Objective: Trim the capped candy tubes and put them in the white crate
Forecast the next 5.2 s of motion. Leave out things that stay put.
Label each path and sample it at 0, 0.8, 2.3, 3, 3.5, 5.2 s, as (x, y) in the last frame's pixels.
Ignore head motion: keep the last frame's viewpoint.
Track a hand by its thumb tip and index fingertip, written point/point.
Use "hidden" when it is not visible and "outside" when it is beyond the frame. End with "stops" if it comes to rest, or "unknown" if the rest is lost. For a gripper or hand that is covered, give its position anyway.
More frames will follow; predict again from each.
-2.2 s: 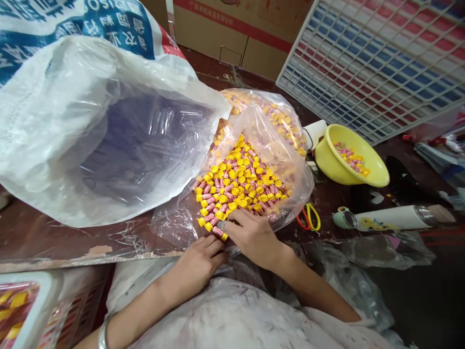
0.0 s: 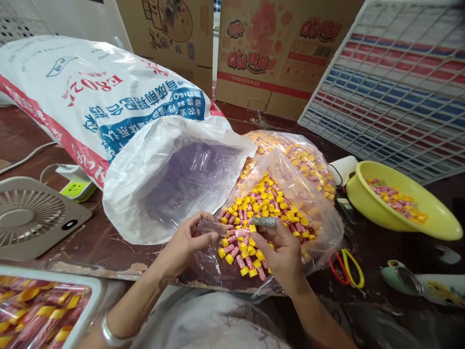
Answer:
bunch of yellow-capped candy tubes: (213, 228) (230, 248) (197, 214) (218, 247) (212, 193) (166, 279)
left hand: (222, 233)/(217, 225) (239, 255)/(242, 253) (206, 214)/(204, 209) (234, 250)/(234, 253) (217, 200)/(215, 200) (172, 290)/(177, 274)
right hand: (253, 233)/(256, 227) (231, 251)/(230, 240) (261, 225)/(260, 225) (216, 267)/(228, 237) (262, 230)/(265, 232) (222, 281)/(228, 229)

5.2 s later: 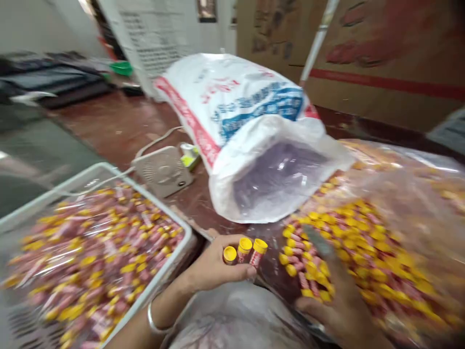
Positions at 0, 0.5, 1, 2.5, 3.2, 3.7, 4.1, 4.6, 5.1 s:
bunch of yellow-capped candy tubes: (245, 253) (112, 217) hidden hidden hidden hidden hidden hidden hidden
bunch of yellow-capped candy tubes: hidden hidden hidden (296, 256) (250, 205) (269, 241) (285, 274) (292, 289) (287, 270)
left hand: (253, 265)/(251, 254) (124, 218)/(119, 216) (242, 231)/(244, 226) (310, 264)/(300, 255) (251, 206)/(254, 201) (291, 257)/(289, 245) (287, 263)/(308, 268) (291, 277)/(310, 280) (283, 258)/(302, 255)

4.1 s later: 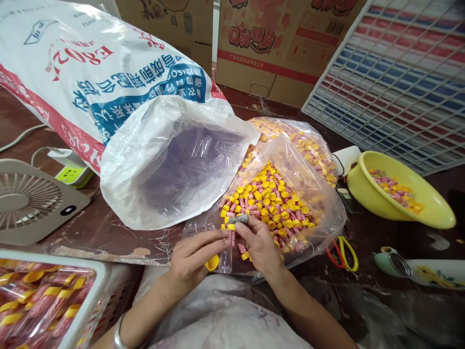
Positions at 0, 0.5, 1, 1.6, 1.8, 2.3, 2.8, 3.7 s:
bunch of yellow-capped candy tubes: (213, 261) (223, 270) (221, 253) (161, 191) (171, 199) (206, 237) (215, 239) (193, 227)
left hand: (215, 249)/(231, 245) (222, 259)/(237, 253) (215, 244)/(229, 234) (160, 203)/(173, 202) (161, 204)/(170, 209) (225, 243)/(223, 239) (232, 246)/(230, 239) (208, 235)/(207, 232)
right hand: (236, 224)/(234, 223) (242, 218)/(241, 217) (217, 270)/(230, 229) (244, 228)/(244, 229) (232, 242)/(226, 246) (240, 222)/(242, 214) (207, 264)/(220, 231) (236, 218)/(239, 213)

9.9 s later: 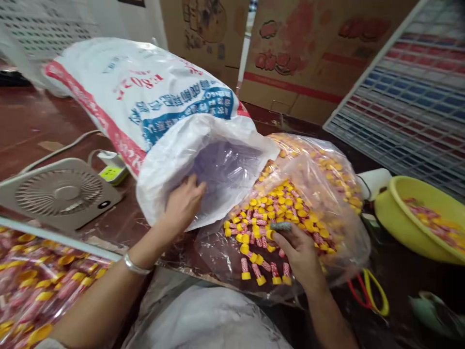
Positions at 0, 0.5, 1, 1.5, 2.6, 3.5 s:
bunch of yellow-capped candy tubes: hidden (249, 246) (247, 258) (204, 206) (235, 253) (213, 209)
left hand: (197, 191)/(204, 191) (248, 251)/(250, 242) (258, 254)/(249, 254) (196, 203)/(199, 204) (250, 259)/(249, 255) (211, 212)/(212, 207)
right hand: (273, 234)/(273, 230) (262, 237)/(259, 235) (232, 265)/(245, 246) (265, 254)/(268, 256) (229, 271)/(242, 244) (245, 264)/(251, 267)

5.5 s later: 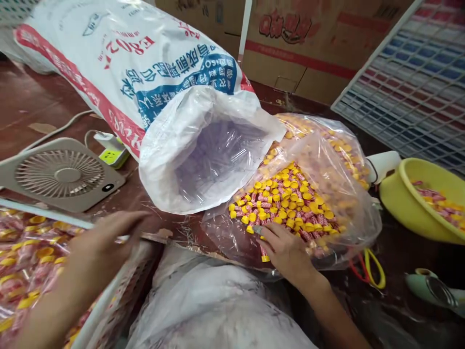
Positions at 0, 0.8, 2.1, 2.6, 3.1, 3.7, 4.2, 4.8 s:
bunch of yellow-capped candy tubes: hidden (227, 221) (219, 201) (238, 226) (225, 209) (223, 202) (232, 228) (201, 239)
right hand: (261, 237)/(259, 238) (258, 218)/(261, 209) (268, 213)/(268, 220) (247, 239)/(251, 231) (241, 235)/(251, 214) (274, 209)/(269, 213) (237, 250)/(246, 229) (249, 246)/(256, 223)

